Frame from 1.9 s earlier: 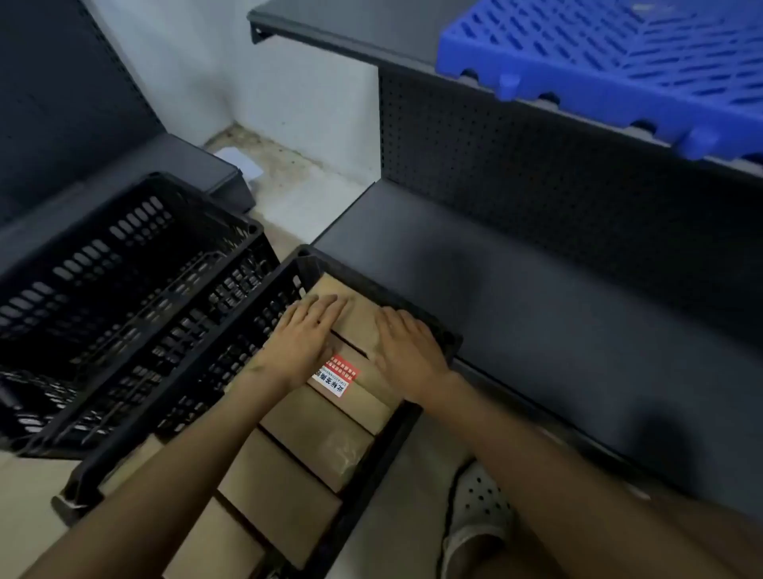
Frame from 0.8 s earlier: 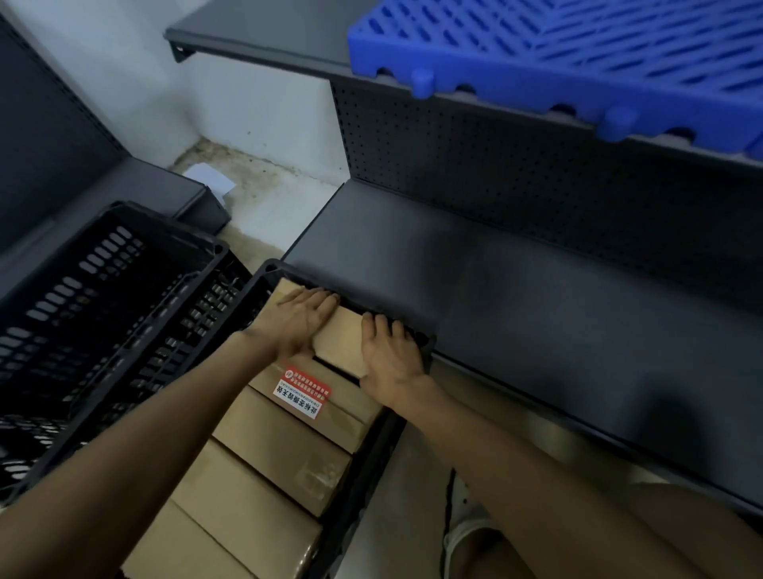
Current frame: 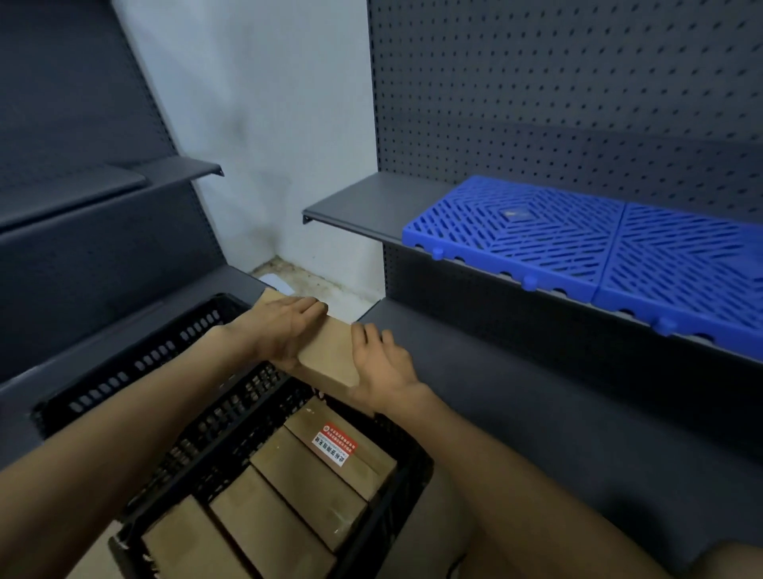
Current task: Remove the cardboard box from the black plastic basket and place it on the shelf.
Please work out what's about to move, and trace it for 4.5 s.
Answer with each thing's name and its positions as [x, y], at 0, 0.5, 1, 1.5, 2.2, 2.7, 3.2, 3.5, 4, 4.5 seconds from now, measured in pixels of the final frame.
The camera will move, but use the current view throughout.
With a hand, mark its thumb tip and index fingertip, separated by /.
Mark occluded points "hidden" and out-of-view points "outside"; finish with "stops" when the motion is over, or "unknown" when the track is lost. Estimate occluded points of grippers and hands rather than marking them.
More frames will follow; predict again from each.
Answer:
brown cardboard box with white label: [324, 346] [267, 264] [349, 168] [491, 176] [508, 181] [504, 182] [506, 180] [510, 182] [476, 250] [476, 250]
left hand: [302, 366]/[321, 315] [249, 306]/[249, 219] [332, 230]/[328, 134] [460, 245]/[465, 165] [461, 246]/[483, 181] [415, 203]/[433, 170] [419, 197]/[439, 170] [421, 198]/[440, 173] [377, 248]/[399, 205] [324, 360]/[343, 324]
right hand: [341, 386]/[355, 322] [328, 306]/[310, 220] [430, 233]/[407, 132] [543, 256]/[535, 168] [513, 241]/[526, 181] [505, 222]/[506, 182] [512, 221]/[513, 182] [513, 224]/[514, 184] [442, 265]/[435, 223] [357, 369]/[358, 335]

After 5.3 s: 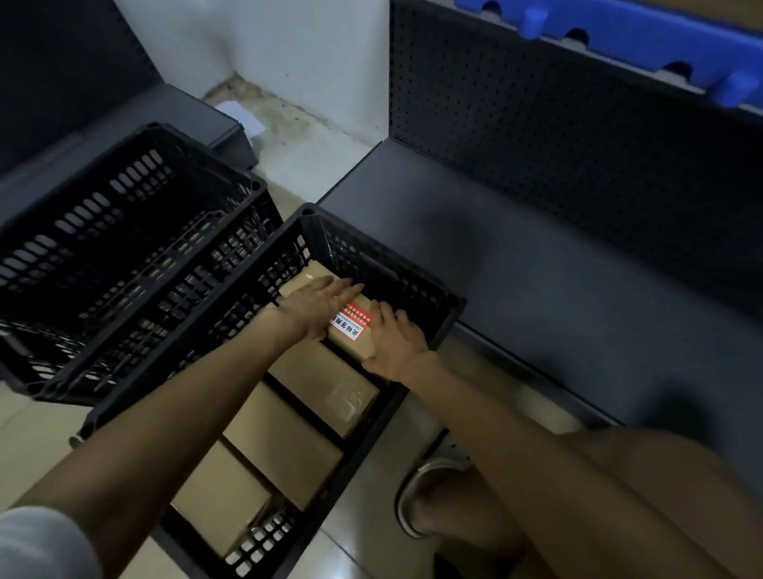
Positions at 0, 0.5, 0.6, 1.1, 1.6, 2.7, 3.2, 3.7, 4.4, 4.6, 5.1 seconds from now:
cardboard box with red sticker: [343, 318] [346, 311] [345, 306] [315, 260] [122, 10] hidden outside outside outside outside outside
left hand: [323, 329]/[358, 278] [324, 324]/[355, 270] [323, 321]/[355, 262] [290, 304]/[318, 212] outside unknown
right hand: [364, 363]/[377, 296] [375, 361]/[384, 291] [375, 357]/[384, 285] [354, 330]/[367, 232] [320, 176]/outside unknown

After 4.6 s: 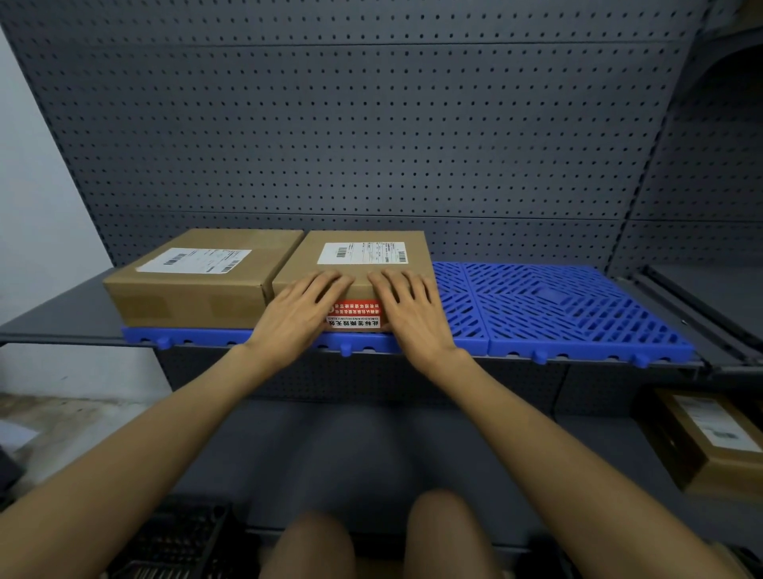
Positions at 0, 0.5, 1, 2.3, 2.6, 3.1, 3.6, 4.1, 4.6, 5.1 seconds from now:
taped brown cardboard box with white label: outside outside outside outside outside outside outside outside [145, 166] [454, 209]
left hand: [326, 329]/[344, 277] [277, 337]/[308, 284] [112, 465]/[138, 400] outside outside outside/[18, 525] outside outside [100, 249]/[94, 127] [398, 265]/[430, 189]
right hand: [392, 330]/[381, 274] [359, 329]/[334, 283] [192, 426]/[176, 377] outside outside outside/[56, 525] outside outside [263, 237]/[197, 132] [502, 267]/[479, 193]

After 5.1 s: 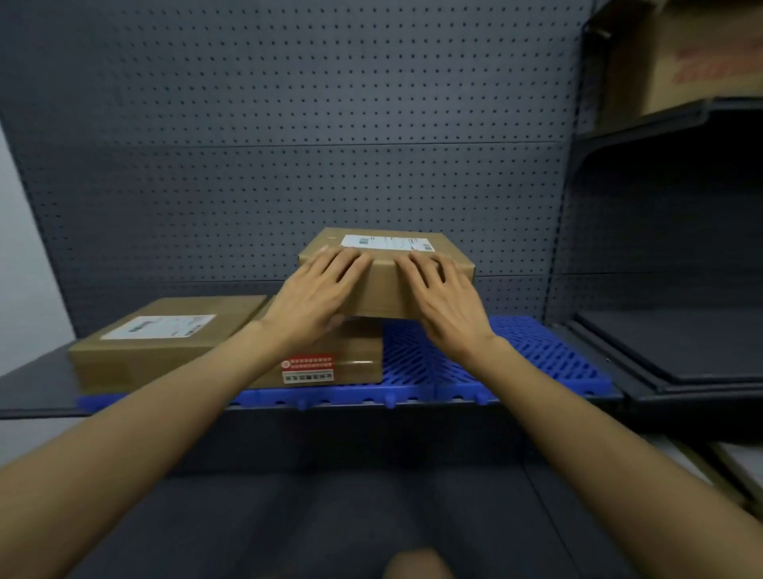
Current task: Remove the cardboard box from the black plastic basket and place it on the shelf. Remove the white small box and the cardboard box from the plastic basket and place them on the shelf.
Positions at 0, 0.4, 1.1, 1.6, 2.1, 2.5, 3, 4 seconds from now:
taped brown cardboard box with white label: [385, 271] [488, 295] [488, 333] [474, 335] [469, 334] [472, 338] [495, 360] [495, 360]
left hand: [344, 320]/[365, 256] [424, 338]/[453, 285] [428, 379]/[451, 327] [410, 373]/[443, 330] [406, 375]/[438, 330] [411, 376]/[439, 330] [486, 426]/[511, 381] outside
right hand: [433, 317]/[406, 258] [514, 346]/[492, 289] [497, 380]/[488, 320] [475, 373]/[479, 322] [471, 372]/[474, 321] [475, 371]/[473, 322] [562, 430]/[560, 383] outside

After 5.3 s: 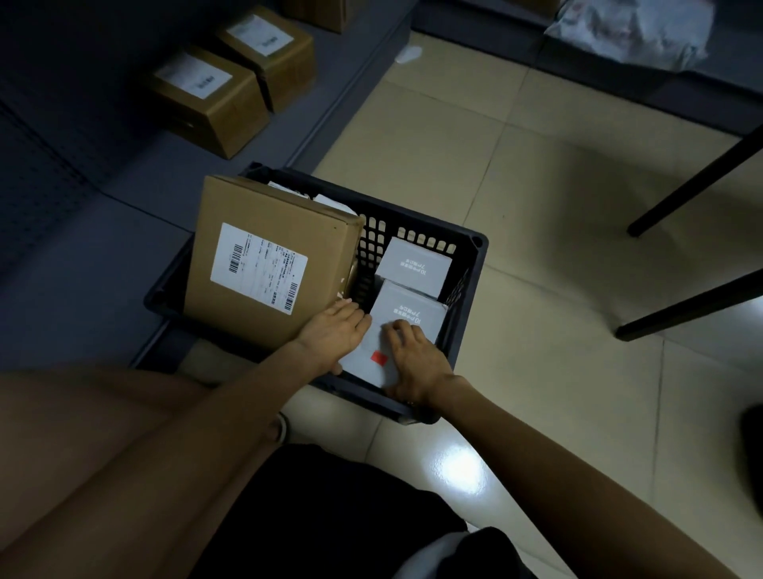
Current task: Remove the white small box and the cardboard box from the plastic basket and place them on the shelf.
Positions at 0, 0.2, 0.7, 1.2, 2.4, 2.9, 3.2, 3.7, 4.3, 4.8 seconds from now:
small white box with red tape: [372, 356] [376, 352] [373, 329] [381, 238] outside outside outside outside stops
left hand: [338, 363]/[369, 306] [342, 364]/[371, 301] [333, 335]/[359, 266] [329, 259]/[351, 151] unknown
right hand: [381, 385]/[383, 322] [385, 388]/[395, 326] [391, 362]/[396, 282] [406, 274]/[409, 163] outside outside outside outside outside outside

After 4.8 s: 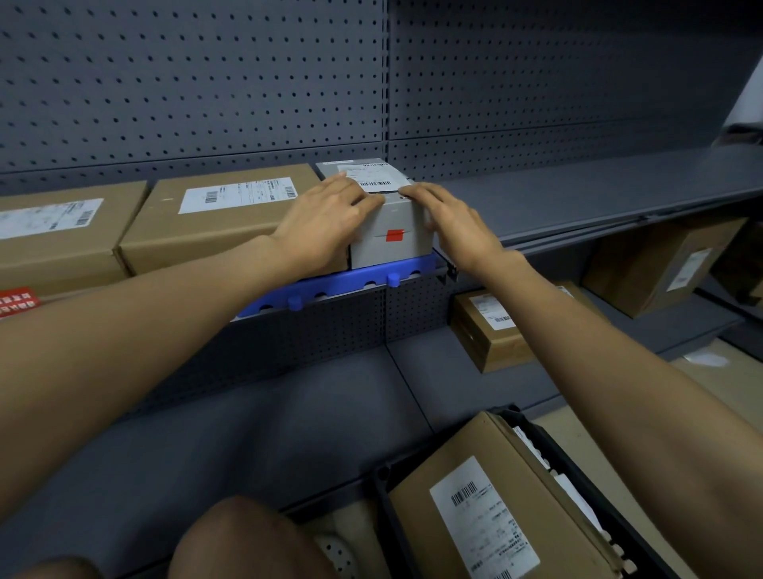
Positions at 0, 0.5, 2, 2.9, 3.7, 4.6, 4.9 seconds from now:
small white box with red tape: [381, 211] [383, 213] [388, 241] stops
flat square cardboard box with shipping label: [495, 507] [495, 507] [476, 524] [536, 498] [588, 411] [434, 104] [178, 53]
left hand: [349, 224]/[373, 191] [345, 223]/[373, 192] [474, 504]/[514, 445] [470, 542]/[474, 450] [514, 471]/[537, 378] [274, 206]/outside outside
right hand: [446, 235]/[404, 190] [456, 240]/[409, 188] outside/[625, 547] outside/[653, 565] [616, 570]/[738, 509] [454, 284]/[642, 72] [163, 202]/outside

